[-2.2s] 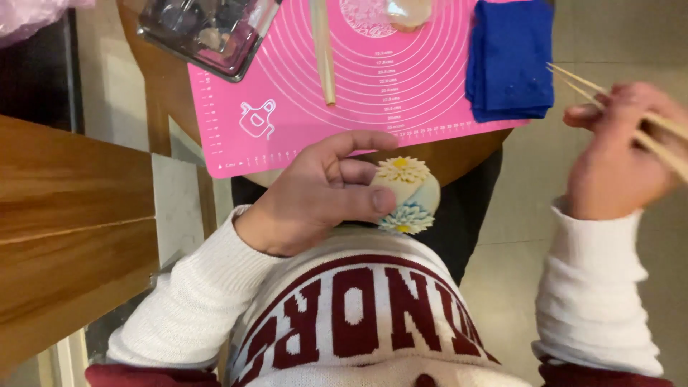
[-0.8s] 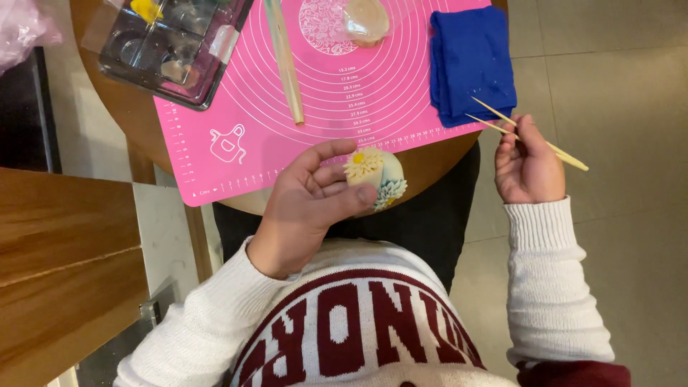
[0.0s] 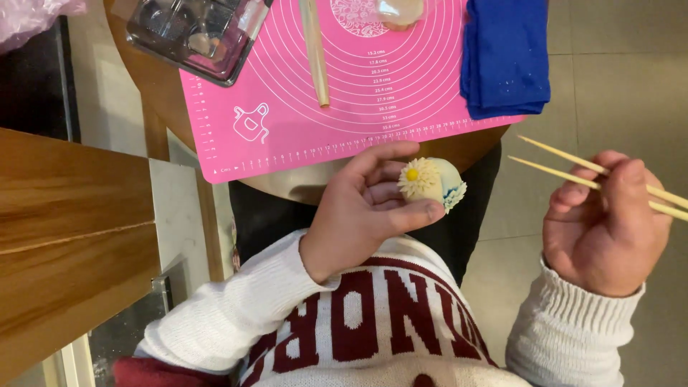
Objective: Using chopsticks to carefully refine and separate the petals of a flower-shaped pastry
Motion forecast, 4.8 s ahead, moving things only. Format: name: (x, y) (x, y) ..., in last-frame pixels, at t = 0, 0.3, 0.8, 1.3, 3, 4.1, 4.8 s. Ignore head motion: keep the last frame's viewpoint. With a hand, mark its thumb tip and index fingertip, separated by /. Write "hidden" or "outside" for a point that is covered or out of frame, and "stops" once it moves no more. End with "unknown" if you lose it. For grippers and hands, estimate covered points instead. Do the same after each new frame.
flower-shaped pastry: (432, 185) (441, 194) (453, 224) (453, 230) (437, 207) stops
pair of wooden chopsticks: (615, 183) (609, 242) (612, 283) (610, 288) (592, 302) (600, 270) (591, 264)
left hand: (437, 217)/(419, 151) (447, 227)/(423, 156) (455, 268)/(432, 173) (455, 277)/(433, 176) (444, 250)/(405, 155) (446, 255)/(398, 162) (445, 254)/(397, 161)
right hand: (630, 164)/(603, 157) (650, 244)/(620, 224) (652, 284)/(633, 266) (662, 303)/(632, 278) (614, 299)/(573, 291) (557, 242)/(630, 255) (603, 248)/(598, 252)

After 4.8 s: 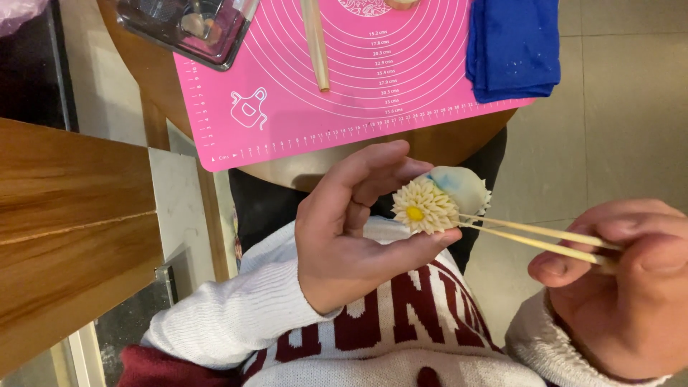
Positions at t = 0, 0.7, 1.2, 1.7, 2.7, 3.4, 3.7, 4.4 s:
flower-shaped pastry: (442, 199) (439, 199) (440, 206) (445, 210) (441, 203) (436, 197) (422, 176) (421, 171)
pair of wooden chopsticks: (602, 252) (594, 253) (595, 254) (601, 257) (609, 266) (606, 262) (670, 110) (556, 142)
left hand: (451, 243)/(400, 146) (449, 242)/(396, 148) (449, 250)/(397, 150) (452, 255)/(403, 152) (454, 244)/(402, 155) (449, 238)/(400, 150) (434, 218)/(395, 138) (427, 206)/(403, 139)
right hand: (616, 235)/(610, 240) (609, 237)/(608, 241) (644, 243)/(603, 242) (580, 242)/(616, 231) (546, 255)/(601, 259) (554, 242)/(623, 260) outside/(675, 110) (548, 120)/(549, 118)

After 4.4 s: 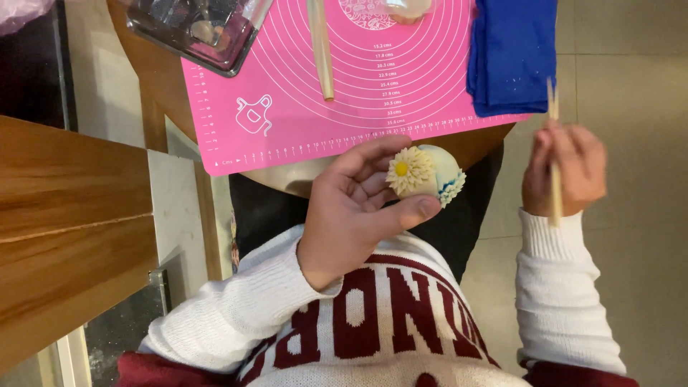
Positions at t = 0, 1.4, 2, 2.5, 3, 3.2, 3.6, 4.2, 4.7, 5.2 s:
flower-shaped pastry: (426, 175) (431, 179) (431, 179) (431, 182) (439, 190) (438, 189) (441, 198) (452, 215) stops
pair of wooden chopsticks: (555, 153) (571, 237) (545, 236) (530, 224) (551, 228) (594, 229) (604, 259) (577, 278) (566, 272) (565, 269)
left hand: (432, 210)/(409, 144) (447, 210)/(413, 165) (448, 207)/(418, 156) (448, 215)/(419, 159) (448, 231)/(424, 157) (446, 229)/(423, 157) (448, 244)/(428, 163) (457, 265)/(441, 176) stops
right hand: (547, 131)/(548, 130) (620, 230)/(570, 221) (571, 238)/(534, 213) (546, 212)/(505, 194) (583, 222)/(534, 207) (651, 246)/(607, 225) (638, 245)/(619, 247) (647, 283)/(606, 268) (639, 288)/(593, 264) (628, 279)/(591, 261)

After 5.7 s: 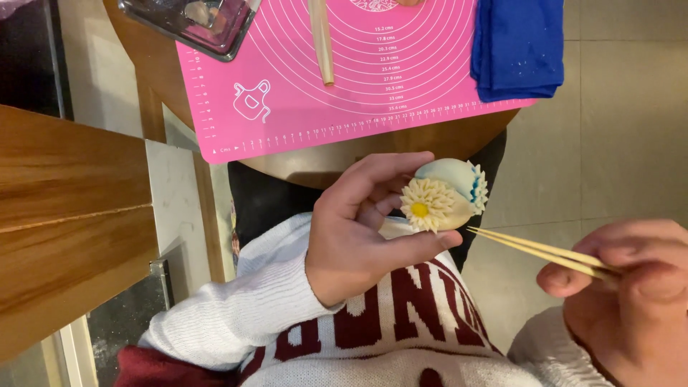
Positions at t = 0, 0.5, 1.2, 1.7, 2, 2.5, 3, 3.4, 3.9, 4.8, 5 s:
flower-shaped pastry: (444, 195) (439, 194) (439, 194) (442, 198) (444, 201) (446, 204) (443, 203) (435, 192) (429, 179) (437, 177) (443, 180)
pair of wooden chopsticks: (599, 269) (582, 260) (571, 254) (581, 257) (581, 260) (579, 264) (577, 272) (570, 273) (588, 262) (555, 258) (559, 262)
left hand: (454, 242)/(427, 158) (453, 238)/(421, 162) (452, 239)/(418, 161) (455, 243)/(423, 164) (455, 249)/(423, 169) (458, 251)/(427, 172) (456, 247)/(425, 172) (452, 234)/(416, 163) (446, 225)/(409, 154) (454, 230)/(416, 153) (450, 230)/(421, 151)
right hand: (567, 251)/(630, 236) (629, 258)/(599, 258) (610, 248)/(597, 248) (620, 244)/(588, 247) (623, 247)/(592, 258) (628, 253)/(585, 254) (626, 258)/(577, 266) (624, 279)/(579, 264) (577, 234)/(600, 268) (581, 251)/(553, 245) (590, 253)/(557, 245)

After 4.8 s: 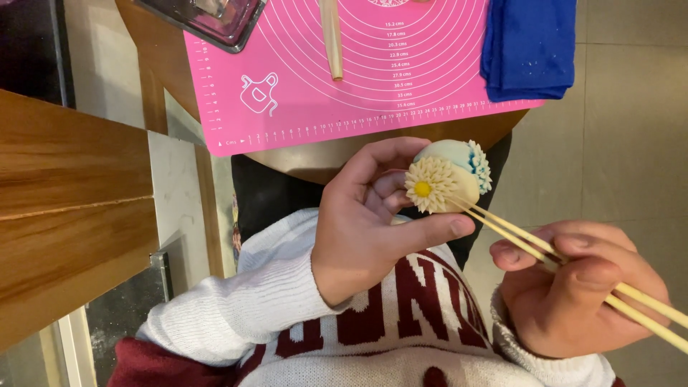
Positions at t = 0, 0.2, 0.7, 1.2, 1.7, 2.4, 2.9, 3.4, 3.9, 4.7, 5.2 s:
flower-shaped pastry: (447, 176) (454, 179) (456, 184) (452, 183) (448, 185) (447, 183) (448, 185) (451, 187) (448, 186) (444, 180) (439, 160)
pair of wooden chopsticks: (564, 261) (569, 265) (574, 269) (596, 278) (591, 265) (578, 258) (579, 263) (580, 270) (574, 277) (576, 292) (611, 123)
left hand: (464, 230)/(427, 151) (459, 230)/(431, 149) (459, 236)/(433, 151) (459, 236)/(426, 158) (462, 240)/(417, 163) (460, 235)/(415, 160) (463, 241)/(416, 160) (464, 245)/(418, 161) (462, 239)/(415, 160) (458, 232)/(414, 158) (448, 204)/(416, 143)
right hand: (592, 254)/(562, 247) (601, 256)/(566, 248) (605, 264)/(589, 254) (647, 270)/(619, 267) (649, 266)/(610, 260) (632, 250)/(590, 242) (630, 256)/(598, 253) (632, 265)/(594, 260) (619, 272)/(567, 272) (606, 279)/(591, 285) (613, 97)/(599, 102)

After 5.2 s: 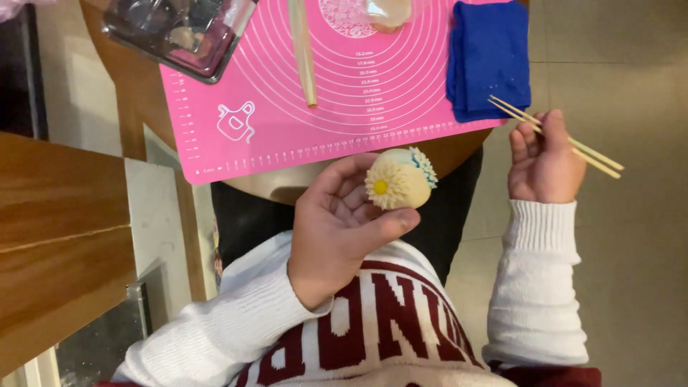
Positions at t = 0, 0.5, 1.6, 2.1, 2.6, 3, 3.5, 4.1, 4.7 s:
flower-shaped pastry: (400, 180) (393, 179) (416, 176) (421, 177) (419, 178) (421, 177) (422, 178) (422, 164) (463, 144)
pair of wooden chopsticks: (555, 135) (539, 154) (541, 275) (530, 277) (522, 278) (525, 275) (526, 277) (577, 272) (593, 247)
left hand: (411, 220)/(378, 165) (402, 217)/(371, 163) (432, 219)/(385, 165) (435, 224)/(388, 166) (435, 226)/(387, 168) (435, 226)/(389, 166) (431, 225)/(390, 166) (433, 213)/(396, 153) (482, 197)/(424, 137)
right hand: (553, 112)/(543, 118) (533, 126)/(521, 129) (592, 306)/(576, 270) (565, 290)/(551, 261) (555, 289)/(543, 264) (555, 286)/(540, 260) (556, 283)/(539, 260) (586, 252)/(597, 256) (650, 241)/(605, 246)

